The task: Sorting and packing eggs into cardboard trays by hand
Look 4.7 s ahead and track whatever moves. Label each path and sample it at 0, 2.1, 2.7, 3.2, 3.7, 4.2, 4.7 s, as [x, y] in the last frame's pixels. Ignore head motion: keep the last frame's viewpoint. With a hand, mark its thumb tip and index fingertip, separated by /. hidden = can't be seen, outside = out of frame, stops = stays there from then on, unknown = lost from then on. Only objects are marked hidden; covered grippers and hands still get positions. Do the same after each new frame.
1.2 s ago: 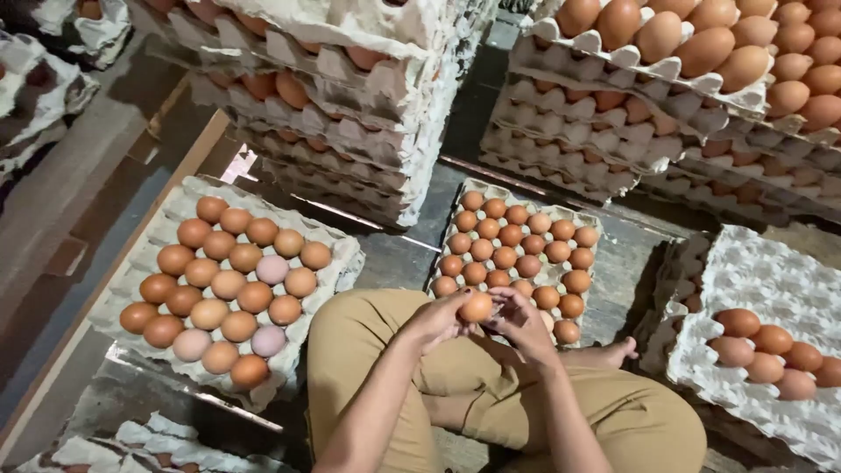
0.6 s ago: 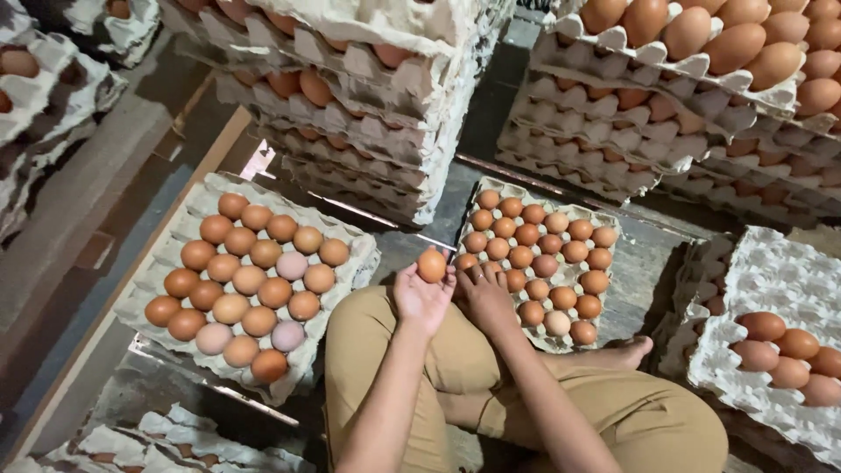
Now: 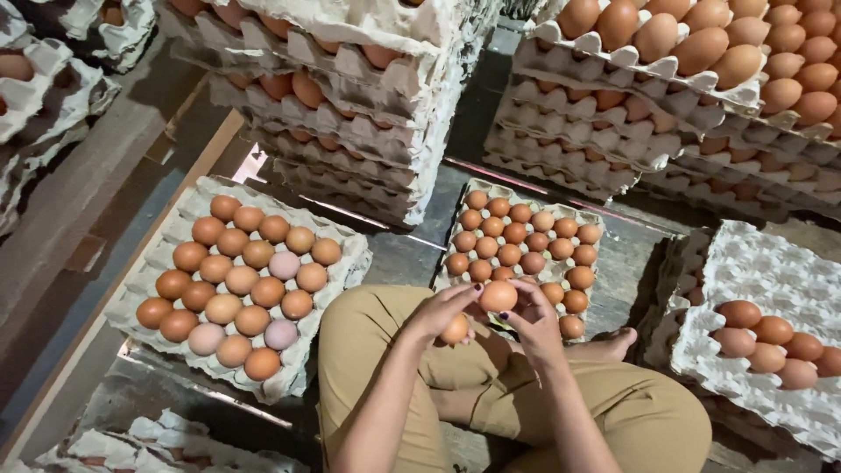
brown egg: [453, 328] hidden [190, 221] hidden hidden hidden [190, 223]
light brown egg: [498, 297] [200, 195] [206, 198] stops
orange-brown egg: [493, 226] [493, 226] [493, 226] [493, 226] [517, 230] [542, 235] [455, 263]
left hand: [485, 285]/[487, 294] [198, 191]/[200, 191] [192, 210]/[198, 220] [219, 207]/[211, 220] [522, 244]/[516, 230] [542, 247]/[539, 223] [449, 268]/[462, 240]
right hand: [500, 314]/[513, 279] [609, 283]/[614, 279] [582, 302]/[595, 300] [590, 307]/[592, 303] [600, 307]/[602, 300] [599, 305]/[601, 296] [592, 304]/[592, 297]

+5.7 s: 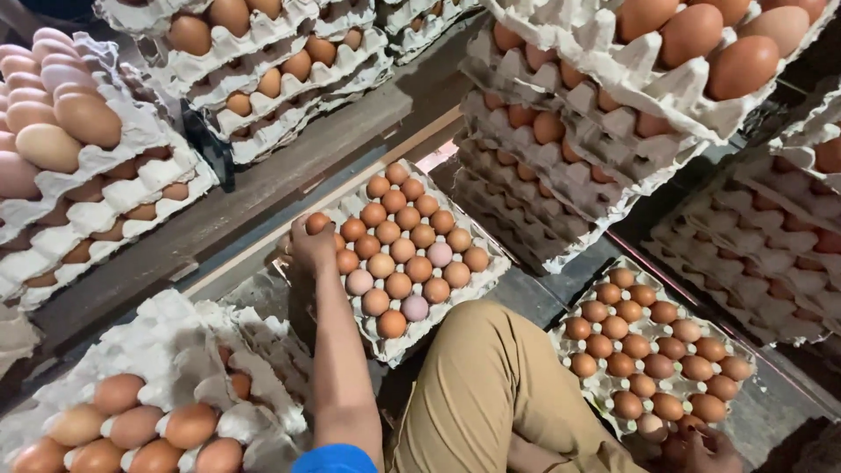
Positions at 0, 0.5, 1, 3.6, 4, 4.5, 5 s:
orange-brown egg: [317, 223] [382, 263] [460, 309] [351, 193] stops
reddish-brown egg: [708, 407] [708, 407] [708, 407] outside outside outside outside
left hand: [326, 225]/[314, 218] [313, 224]/[313, 211] [444, 300]/[466, 294] [354, 199]/[346, 190] [362, 194]/[336, 195] [592, 311]/[602, 296] [632, 392]/[636, 389]
right hand: [692, 426]/[695, 429] [697, 432]/[695, 430] [710, 440]/[691, 427] outside outside [713, 447]/[721, 434] [688, 433]/[694, 411]

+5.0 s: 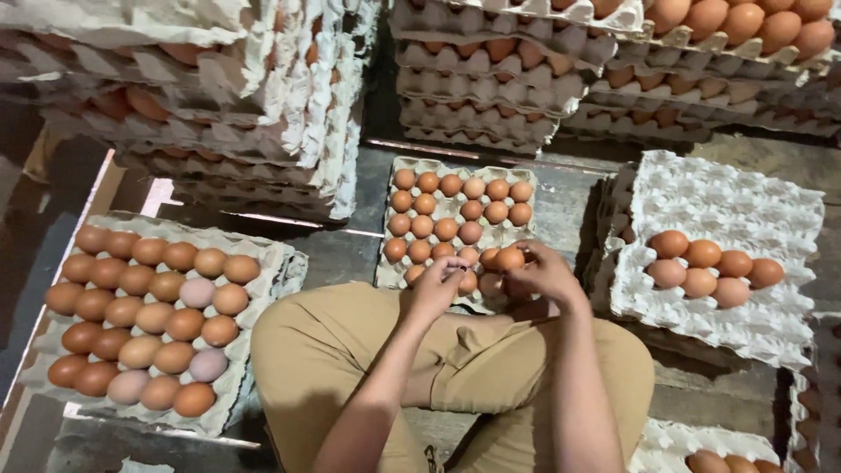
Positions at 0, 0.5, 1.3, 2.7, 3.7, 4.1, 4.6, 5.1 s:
reddish-brown egg: [530, 308] [512, 300] [496, 291] [492, 283] [498, 257] [442, 278] [239, 293] [44, 375]
orange-brown egg: [510, 259] [472, 302] [447, 326] [443, 323] hidden hidden [59, 370] [78, 403]
pinkish-brown egg: [469, 231] [469, 231] [469, 231] [462, 293] [16, 327] [57, 332] [51, 339] [51, 339]
left hand: [464, 271]/[468, 265] [466, 280]/[486, 288] [456, 297]/[456, 311] [452, 274]/[470, 290] [42, 322]/[29, 339] [80, 332]/[64, 330] [34, 334]/[53, 337] [63, 366]/[80, 377]
right hand: [513, 274]/[511, 250] [523, 281]/[488, 260] [495, 309]/[485, 279] [475, 300]/[454, 270] [494, 232]/[488, 231] [414, 262]/[406, 247] [240, 311]/[225, 277] [60, 386]/[37, 374]

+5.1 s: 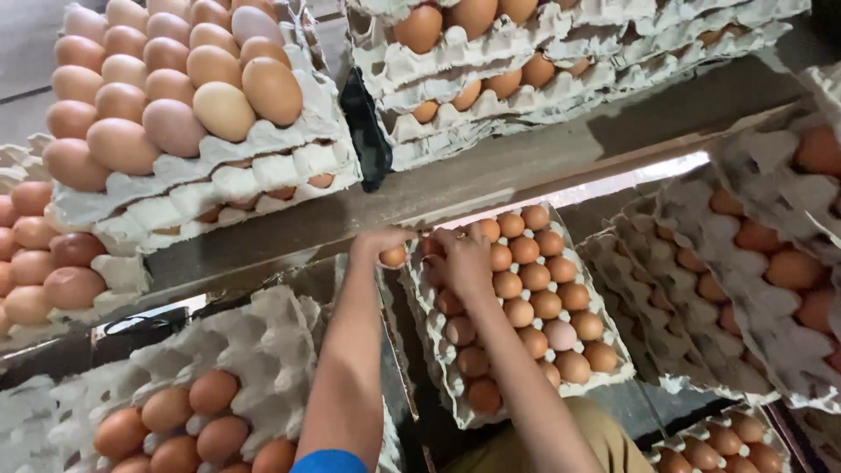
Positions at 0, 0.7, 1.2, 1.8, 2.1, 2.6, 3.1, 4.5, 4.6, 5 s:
orange-brown egg: [392, 255] [393, 251] [392, 256] outside outside outside outside stops
left hand: [420, 235]/[407, 242] [425, 230]/[413, 232] [381, 252]/[382, 260] outside outside outside outside outside outside outside
right hand: [430, 261]/[433, 243] [659, 415]/[660, 395] outside outside outside outside outside outside outside outside

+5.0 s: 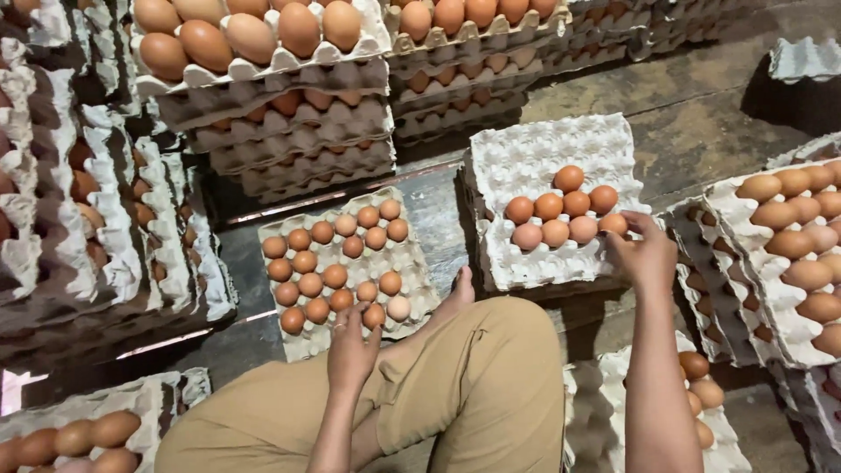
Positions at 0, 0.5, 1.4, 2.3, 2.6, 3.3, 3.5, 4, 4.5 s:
light brown egg: [564, 269] [662, 212] [630, 197] stops
brown egg: [373, 315] [375, 315] [371, 328] [654, 228] [640, 223] [634, 228] stops
tan egg: [367, 290] [367, 290] [367, 290] [367, 290] [367, 290] [322, 332] [278, 368] [308, 360] [312, 380]
reddish-brown egg: [352, 246] [352, 246] [352, 246] [352, 246] [352, 246] [352, 246] [352, 246] [352, 246] [326, 271]
left hand: [378, 331]/[366, 305] [387, 328]/[372, 303] [379, 337]/[369, 309] [381, 345]/[365, 316] [365, 318]/[355, 296] [305, 344]/[309, 329] [256, 362]/[269, 352] [276, 345]/[287, 348] [290, 358]/[304, 354]
right hand: [612, 236]/[619, 217] [665, 205]/[661, 201] [490, 293]/[486, 272] [646, 233]/[668, 222] [643, 235]/[648, 214] [395, 284]/[386, 271] [377, 263]/[370, 249] [367, 258]/[356, 239] [326, 282]/[316, 260]

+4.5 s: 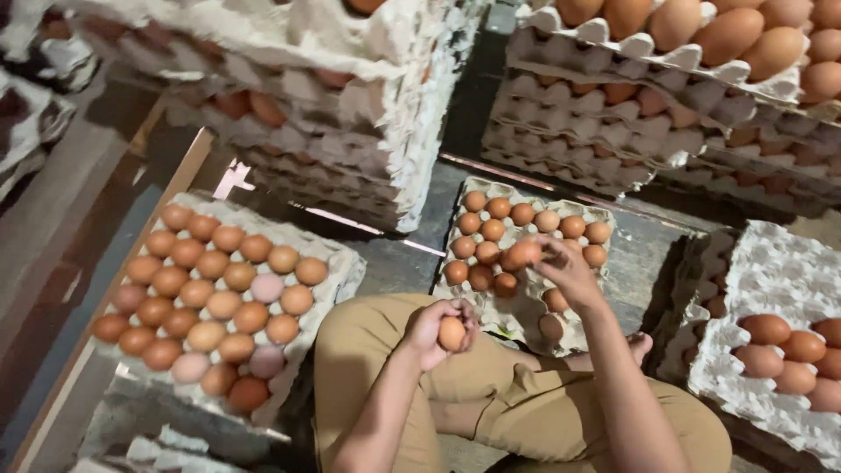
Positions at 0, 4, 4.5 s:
orange-brown egg: [556, 300] [544, 295] [650, 291]
left hand: [458, 307]/[470, 312] [91, 446]/[117, 402] [440, 287]/[441, 265]
right hand: [530, 266]/[529, 240] [535, 303]/[560, 293] [659, 319]/[682, 290]

